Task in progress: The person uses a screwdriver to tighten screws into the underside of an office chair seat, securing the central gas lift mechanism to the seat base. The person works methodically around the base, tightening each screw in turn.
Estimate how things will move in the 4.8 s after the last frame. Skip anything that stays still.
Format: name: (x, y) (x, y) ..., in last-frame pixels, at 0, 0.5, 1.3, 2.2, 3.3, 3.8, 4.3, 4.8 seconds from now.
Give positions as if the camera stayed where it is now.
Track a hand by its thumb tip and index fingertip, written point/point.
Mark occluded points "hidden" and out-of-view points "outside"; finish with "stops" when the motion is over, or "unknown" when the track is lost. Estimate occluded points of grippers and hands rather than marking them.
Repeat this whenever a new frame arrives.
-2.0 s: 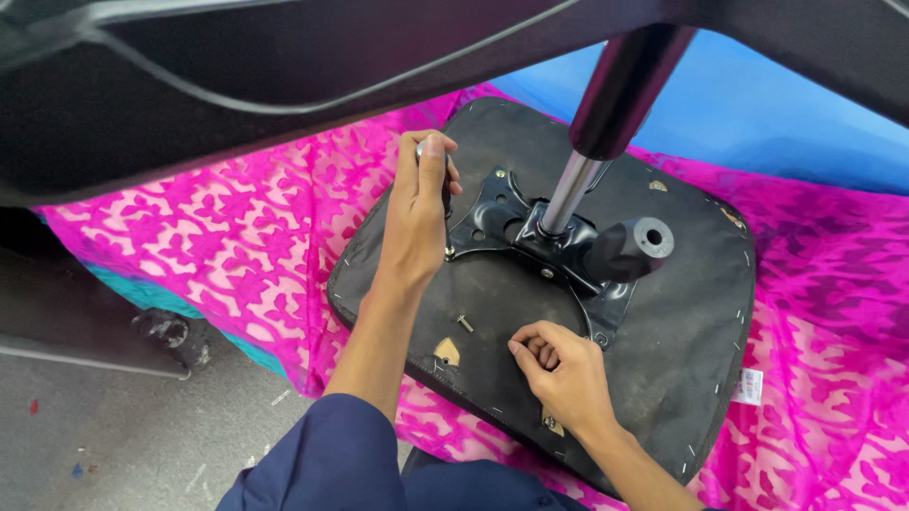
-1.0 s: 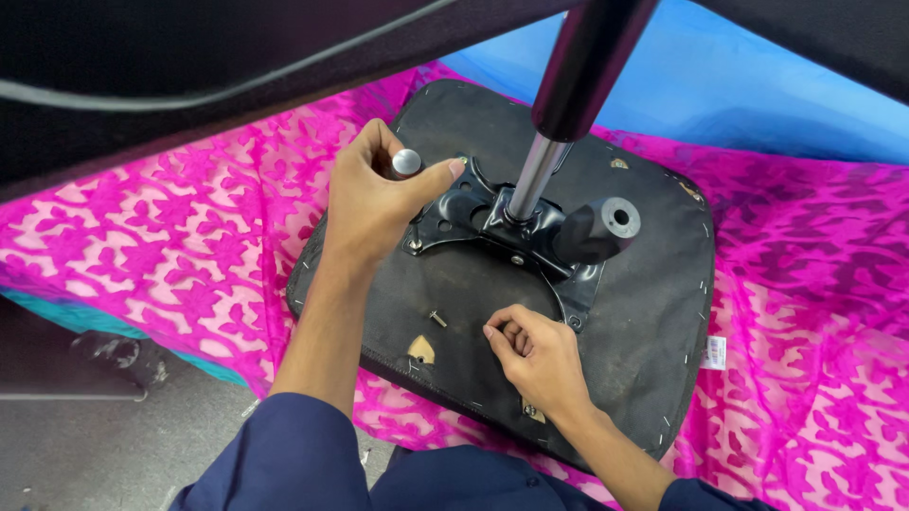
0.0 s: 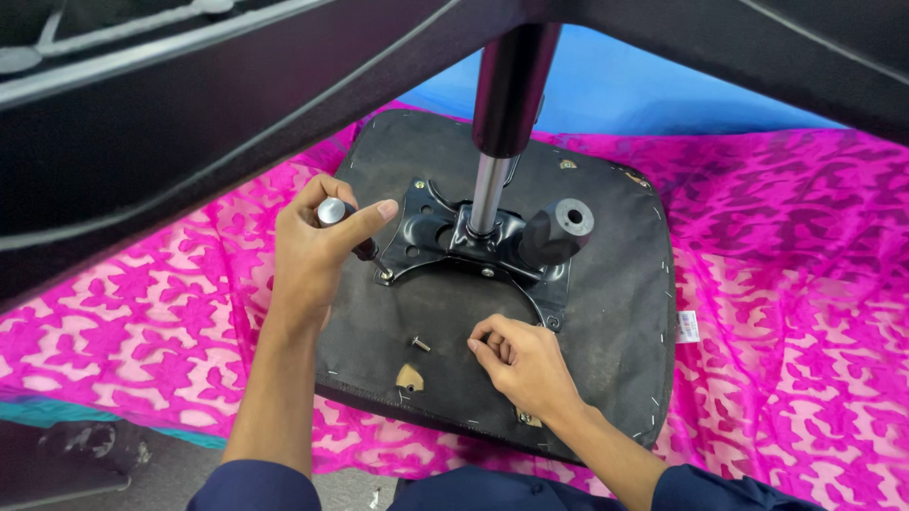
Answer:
black and red screwdriver: (361, 244) (352, 254) (359, 229) (358, 223) (354, 220) (352, 225) (353, 226) (359, 237)
left hand: (390, 207)/(354, 209) (376, 212)/(369, 239) (364, 159)/(375, 161) (365, 129)/(366, 157) (369, 162)/(339, 193) (372, 145)/(378, 176) (387, 160)/(376, 207) (406, 194)/(381, 240)
right hand: (474, 347)/(476, 343) (470, 348)/(474, 344) (463, 345)/(467, 339) (463, 343)/(468, 340) (464, 343)/(468, 339) (461, 343)/(468, 336) (459, 341)/(464, 334) (453, 353)/(455, 337)

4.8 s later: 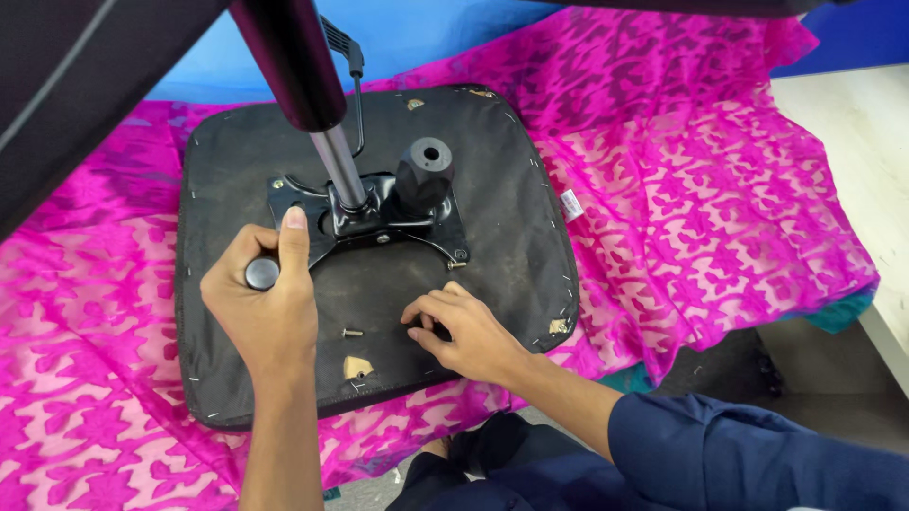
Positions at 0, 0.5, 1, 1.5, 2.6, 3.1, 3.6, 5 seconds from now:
black and red screwdriver: (266, 274) (266, 270) (262, 262) (258, 258) (257, 246) (290, 243) (249, 236) (235, 230)
left hand: (293, 211)/(291, 267) (297, 216)/(300, 260) (296, 210)/(294, 257) (289, 203)/(288, 254) (280, 186)/(288, 234) (316, 192)/(318, 235) (222, 167)/(225, 179) (254, 172)/(252, 180)
right hand: (413, 336)/(408, 322) (411, 338)/(410, 327) (413, 341)/(415, 329) (416, 341)/(420, 331) (430, 329)/(434, 322) (431, 337)/(436, 332) (423, 344)/(428, 337) (425, 345)/(428, 338)

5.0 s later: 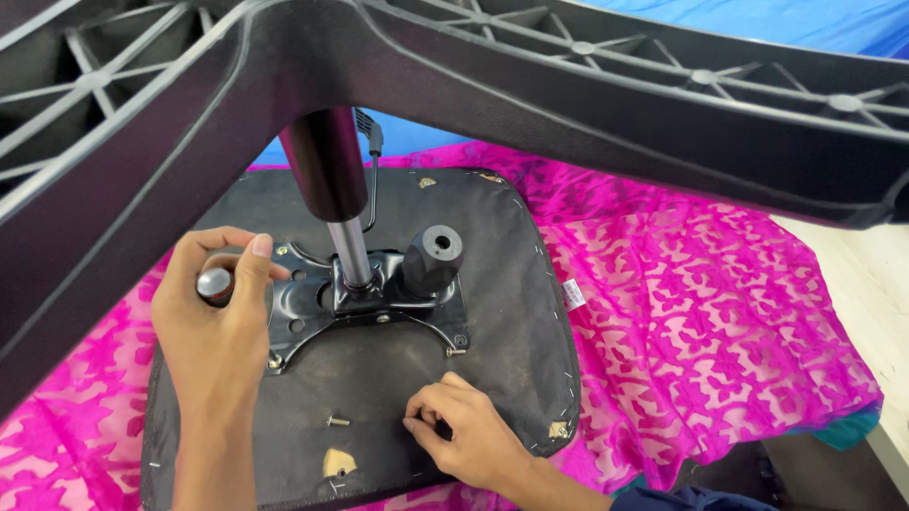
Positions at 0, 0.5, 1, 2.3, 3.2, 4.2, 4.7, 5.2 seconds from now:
black and red screwdriver: (230, 305) (247, 291) (246, 308) (229, 321) (229, 332) (222, 345) (231, 325) (255, 319)
left hand: (259, 247)/(256, 254) (282, 240)/(283, 257) (221, 256)/(244, 256) (226, 233)/(253, 261) (179, 265)/(231, 295) (208, 281)/(207, 322) (265, 255)/(277, 269) (228, 277)/(269, 267)

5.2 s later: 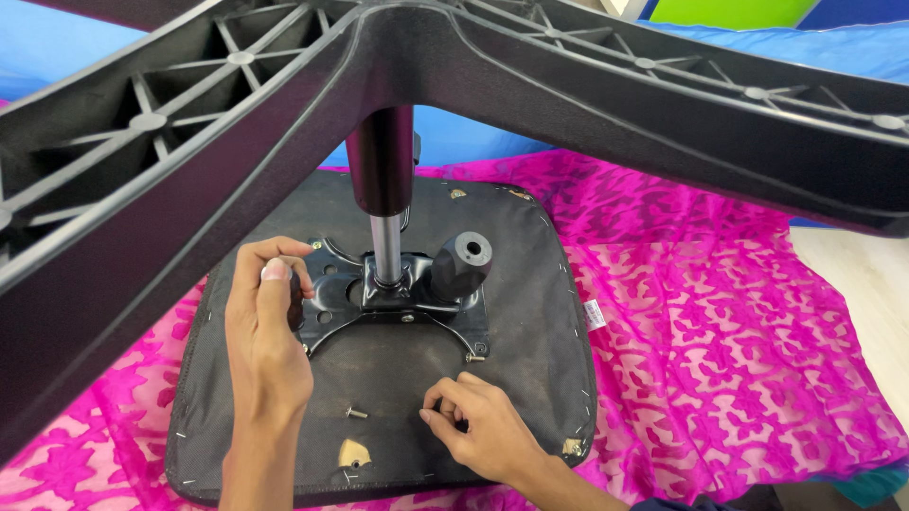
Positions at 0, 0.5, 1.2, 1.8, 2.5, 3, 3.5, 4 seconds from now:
black and red screwdriver: (293, 305) (278, 315) (258, 323) (275, 310) (276, 326) (249, 341) (273, 351) (274, 342)
left hand: (273, 263)/(309, 258) (312, 274)/(278, 296) (266, 252)/(272, 254) (238, 278)/(275, 264) (326, 287)/(273, 313) (290, 284)/(290, 302) (301, 312)/(304, 316) (292, 311)/(312, 310)

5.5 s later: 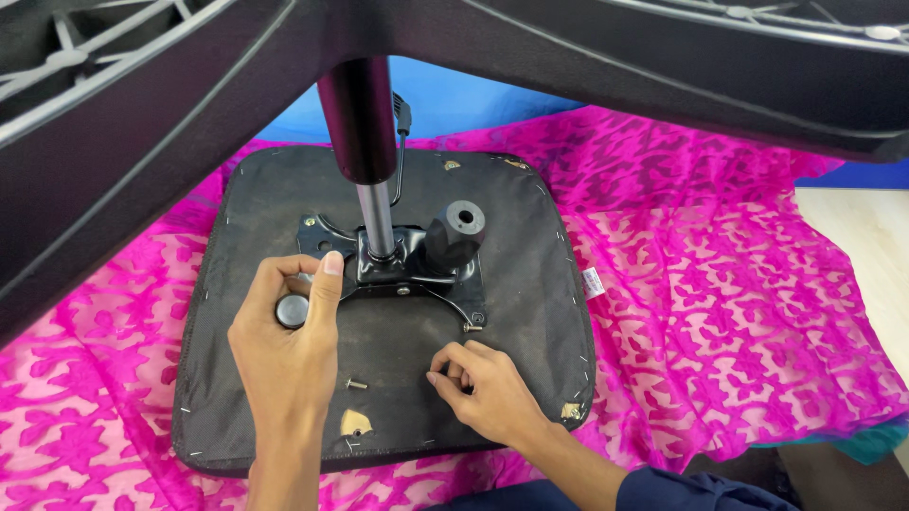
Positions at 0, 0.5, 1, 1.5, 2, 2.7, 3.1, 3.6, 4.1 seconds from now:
black and red screwdriver: (294, 311) (315, 286) (307, 296) (315, 299) (292, 283) (255, 304) (257, 303) (281, 268) (269, 270)
left hand: (334, 259)/(326, 278) (302, 275)/(307, 249) (329, 252)/(337, 243) (353, 252)/(357, 239) (273, 266)/(296, 242) (251, 230)/(221, 273) (256, 224)/(257, 242) (266, 205)/(280, 209) (281, 196)/(258, 217)

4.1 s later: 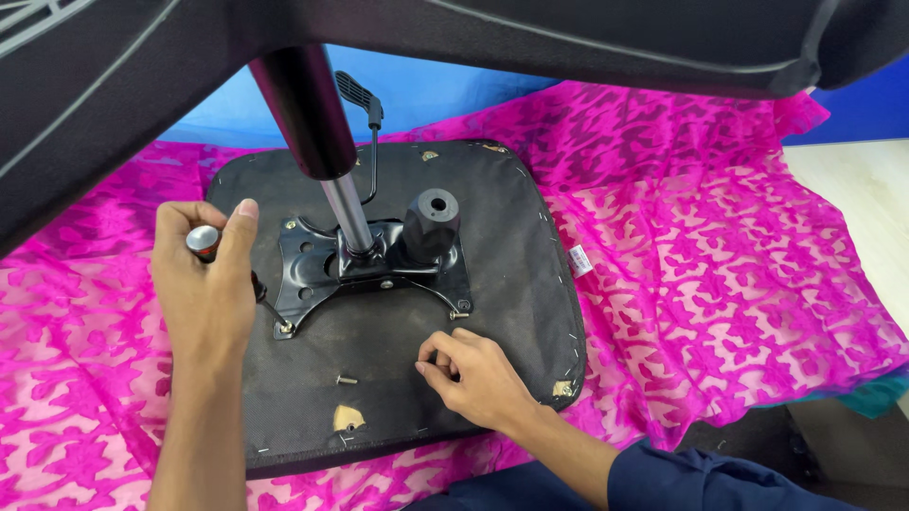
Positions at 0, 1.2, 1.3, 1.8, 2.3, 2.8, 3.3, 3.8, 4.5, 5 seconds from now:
black and red screwdriver: (243, 278) (254, 284) (254, 283) (236, 287) (364, 325) (455, 312) (512, 322) (525, 337) (508, 344) (495, 342)
left hand: (245, 205)/(227, 227) (280, 231)/(233, 248) (282, 223)/(227, 248) (240, 208)/(251, 250) (300, 247)/(368, 275) (300, 319)/(321, 309) (466, 393)/(456, 376) (474, 405)/(464, 395) (475, 404)/(467, 395) (474, 408)/(471, 389)
right hand: (420, 370)/(426, 363) (421, 373)/(426, 366) (421, 373)/(426, 366) (416, 369)/(424, 363) (370, 391)/(366, 319) (440, 333)/(456, 282) (497, 331)/(510, 293) (510, 350)/(523, 314) (487, 355)/(498, 336) (492, 350)/(496, 296)

